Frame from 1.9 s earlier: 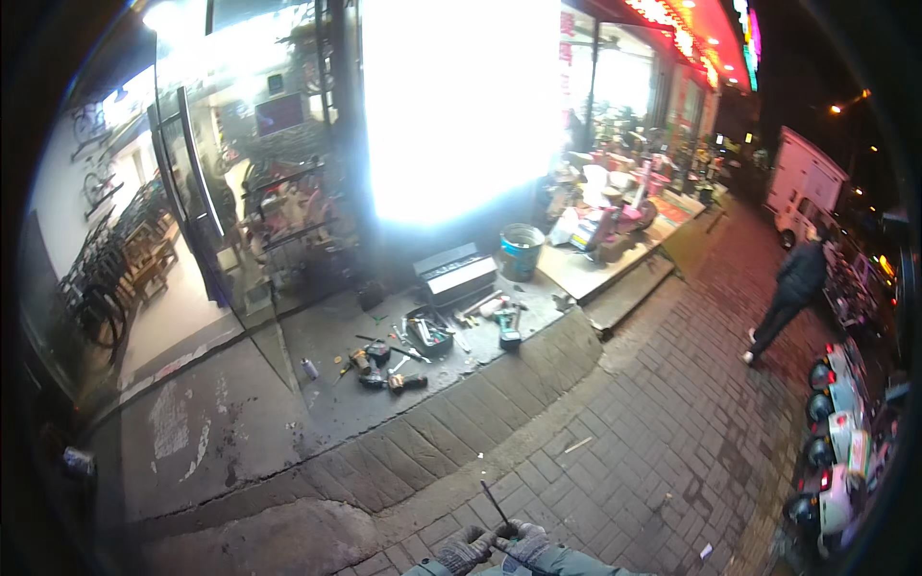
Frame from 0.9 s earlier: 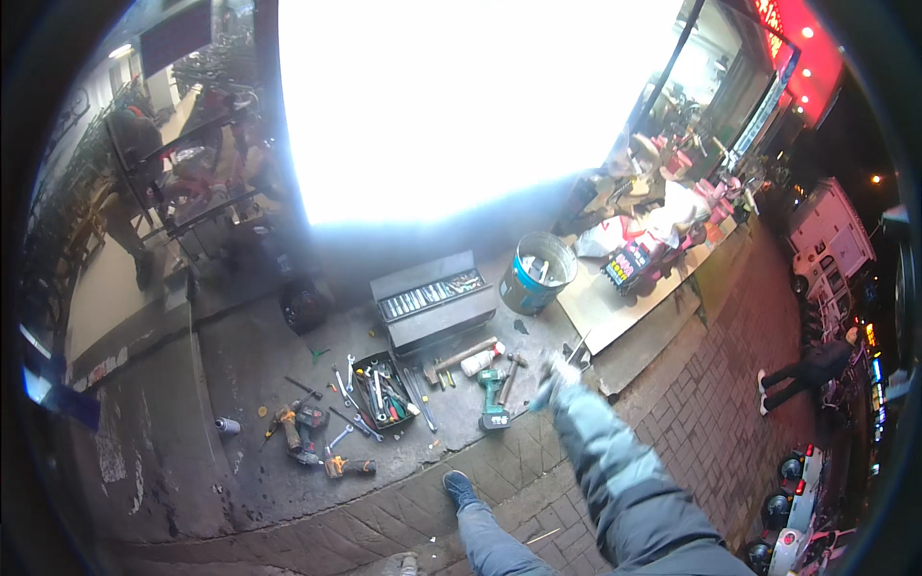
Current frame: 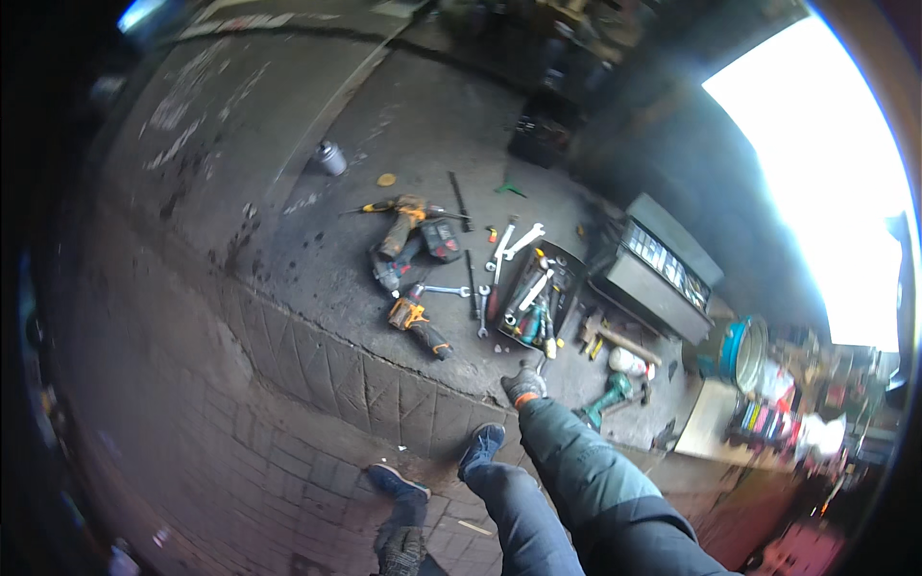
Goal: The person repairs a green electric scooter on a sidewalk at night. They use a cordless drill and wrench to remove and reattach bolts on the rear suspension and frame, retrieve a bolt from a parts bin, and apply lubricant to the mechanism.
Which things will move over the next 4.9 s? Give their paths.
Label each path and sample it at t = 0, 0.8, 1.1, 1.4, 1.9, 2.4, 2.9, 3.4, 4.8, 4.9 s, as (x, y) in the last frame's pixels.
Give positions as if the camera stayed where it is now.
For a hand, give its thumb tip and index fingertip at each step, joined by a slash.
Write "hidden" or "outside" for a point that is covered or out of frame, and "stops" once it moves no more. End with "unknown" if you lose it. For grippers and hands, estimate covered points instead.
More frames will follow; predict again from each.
orange cordless drill: (418, 324) (400, 432) outside outside outside outside outside outside outside outside
left hand: (412, 526)/(416, 527) (381, 514)/(344, 486) outside outside outside outside outside outside outside outside
right hand: (502, 375)/(527, 358) (432, 430)/(434, 428) outside outside outside outside outside outside outside outside

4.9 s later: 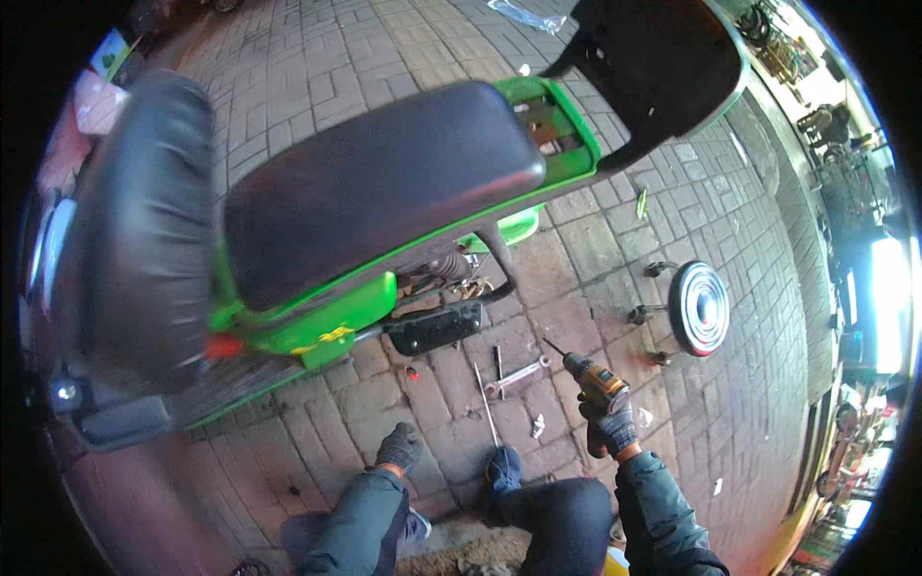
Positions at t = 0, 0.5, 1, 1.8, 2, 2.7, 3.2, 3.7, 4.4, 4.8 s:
orange cordless drill: (599, 384) (566, 396) (579, 411) (558, 410) (573, 417) (567, 412) (546, 413) (518, 398) (490, 367) (484, 363)
left hand: (414, 441)/(409, 434) (438, 365)/(436, 356) (455, 351)/(453, 350) (521, 337)/(524, 335) (526, 329)/(528, 329) (505, 329)/(518, 328) (496, 336)/(502, 333) (468, 328)/(471, 331) (453, 270)/(458, 253) (457, 263)/(464, 239)
right hand: (582, 408)/(585, 383) (548, 414)/(557, 397) (561, 425)/(569, 407) (539, 426)/(549, 410) (552, 430)/(563, 415) (546, 431)/(545, 406) (528, 433)/(527, 409) (504, 408)/(502, 389) (473, 383)/(479, 364) (468, 384)/(468, 364)

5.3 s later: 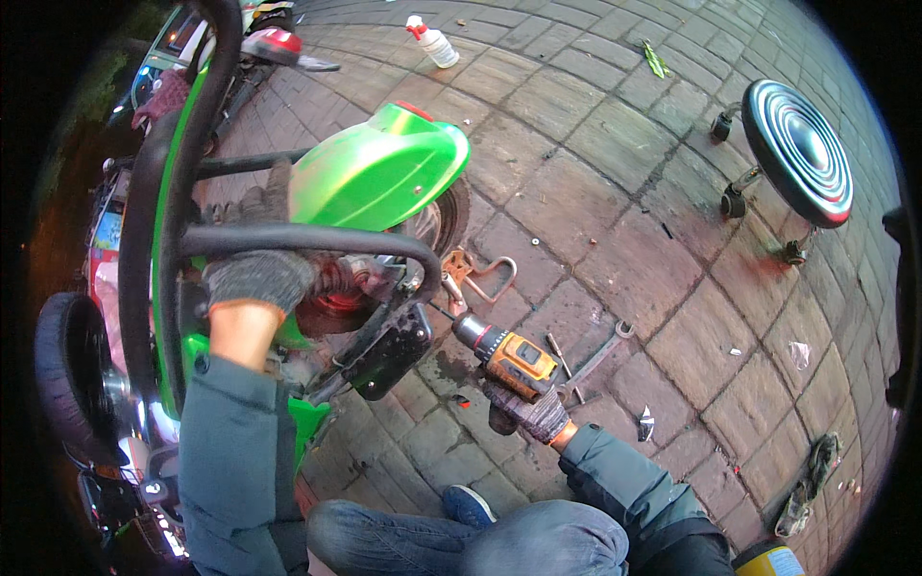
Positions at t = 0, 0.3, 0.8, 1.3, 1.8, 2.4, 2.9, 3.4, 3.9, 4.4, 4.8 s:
orange cordless drill: (514, 361) (516, 357) (511, 359) (500, 363) (479, 379) (487, 378) (489, 378) (491, 374) (481, 376) (484, 373) (576, 394)
left hand: (311, 237)/(278, 169) (315, 225)/(273, 172) (310, 223)/(272, 175) (303, 233)/(268, 188) (303, 233)/(280, 219) (299, 242)/(276, 222) (295, 235)/(275, 188) (301, 230)/(278, 209) (299, 230)/(279, 210) (306, 255)/(286, 208) (321, 378)/(282, 347)
right hand: (491, 395)/(491, 366) (491, 387)/(489, 361) (487, 394)/(489, 361) (486, 395)/(484, 363) (483, 381)/(482, 345) (477, 398)/(486, 344) (479, 396)/(479, 373) (477, 394)/(479, 362) (481, 377)/(481, 345) (480, 382)/(479, 351) (559, 410)/(562, 394)

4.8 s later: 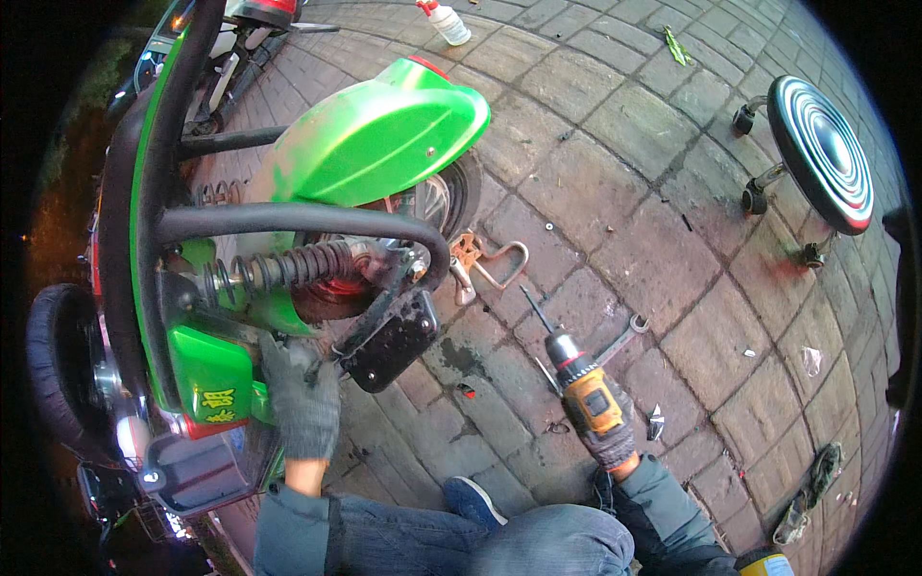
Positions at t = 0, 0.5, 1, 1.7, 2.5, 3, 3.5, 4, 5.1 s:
orange cordless drill: (586, 390) (675, 450) (690, 468) (679, 464) (680, 463) (682, 455) (688, 455) (576, 404) (527, 358)
left hand: (319, 367)/(278, 334) (319, 333)/(301, 317) (421, 394)/(392, 346) (422, 245)/(414, 213) (415, 224)/(413, 218) (431, 222)/(423, 204) (348, 350)/(339, 317) (295, 312)/(237, 300) (316, 320)/(266, 307)
right hand: (568, 406)/(572, 390) (654, 467)/(663, 458) (680, 489)/(692, 477) (665, 485)/(683, 471) (664, 487)/(685, 462) (673, 488)/(691, 471) (679, 477)/(688, 472) (551, 436)/(553, 412) (491, 390)/(492, 361)

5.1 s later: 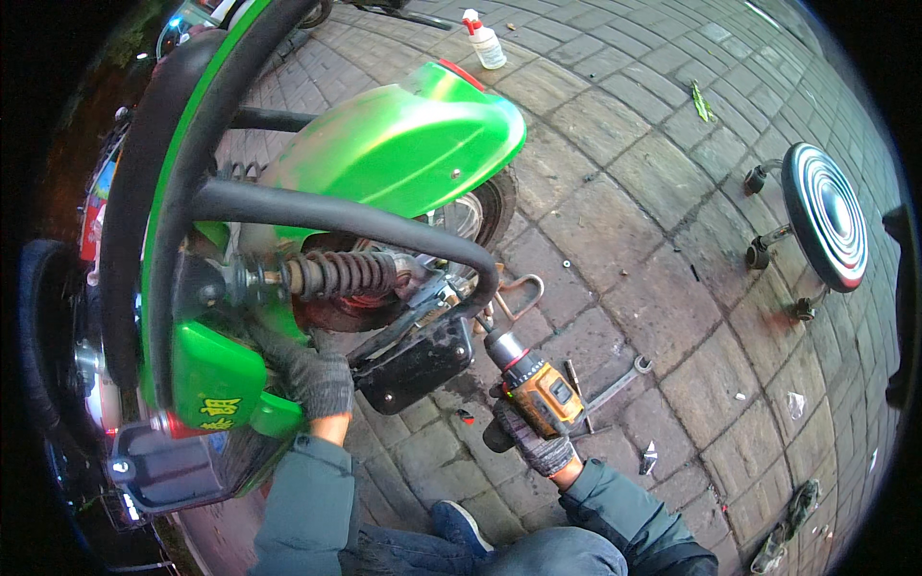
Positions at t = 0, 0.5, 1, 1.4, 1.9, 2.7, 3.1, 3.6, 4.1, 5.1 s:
orange cordless drill: (537, 390) (513, 401) (487, 413) (500, 399) (696, 449) (705, 498) (706, 492) (704, 440) hidden hidden
silver combination wrench: (614, 390) (614, 390) (614, 390) (614, 390) (614, 390) (597, 373) (612, 225) (616, 186) stops
T-handle socket wrench: (575, 383) (575, 383) (575, 383) (575, 383) (575, 383) (581, 370) (603, 225) (595, 236) stops
left hand: (327, 330)/(273, 309) (419, 256)/(416, 233) (424, 245)/(424, 225) (437, 244)/(437, 224) (526, 444)/(517, 433) (580, 407)/(565, 382) (629, 315)/(616, 271) outside unknown
right hand: (500, 418)/(503, 391) (496, 421)/(506, 376) (489, 418)/(491, 384) (490, 411)/(501, 371) (667, 465)/(676, 451) (689, 522)/(703, 515) (702, 508)/(709, 506) (696, 455)/(697, 453) unknown

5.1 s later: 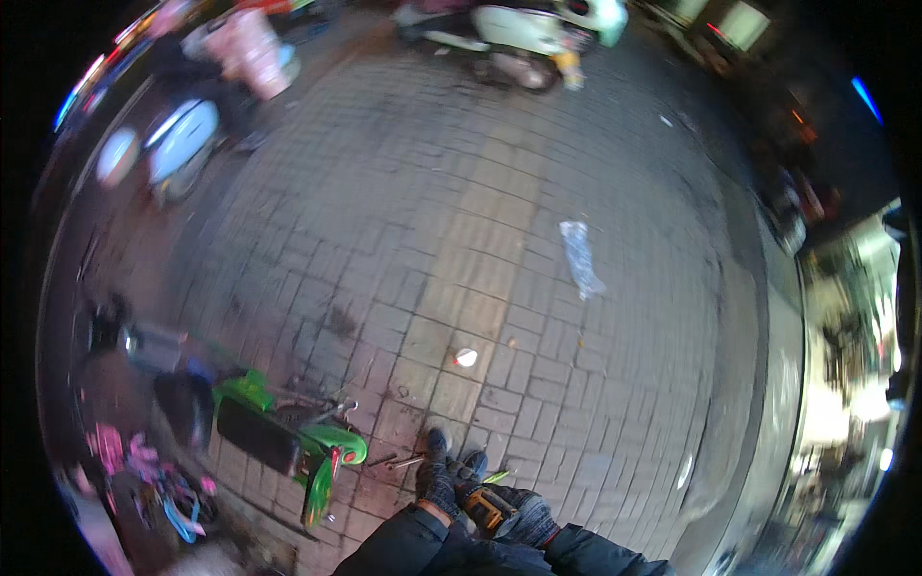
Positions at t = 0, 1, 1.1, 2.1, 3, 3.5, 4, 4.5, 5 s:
orange cordless drill: (490, 508) (410, 281) (409, 280) (388, 317) (391, 336) (378, 357) (373, 373) (379, 345) (378, 361)
silver combination wrench: (405, 462) (405, 462) (405, 462) (405, 462) (405, 462) (405, 462) (405, 462) (409, 453) (414, 443)
white spray bottle with red nozzle: (465, 357) (465, 357) (465, 357) (464, 480) stops
left hand: (436, 443)/(447, 462) (464, 358)/(454, 380) (469, 360)/(462, 381) (469, 490)/(469, 493) (429, 385)/(423, 388) (415, 404)/(414, 406) (424, 431)/(423, 435) (380, 469)/(371, 478) (391, 451)/(388, 455)
right hand: (487, 526)/(486, 492) (420, 292)/(409, 290) (419, 291)/(408, 288) (400, 323)/(391, 323) (408, 339)/(398, 341) (393, 359)/(382, 363) (390, 370)/(383, 376) (392, 346)/(387, 349) (391, 361)/(384, 363)

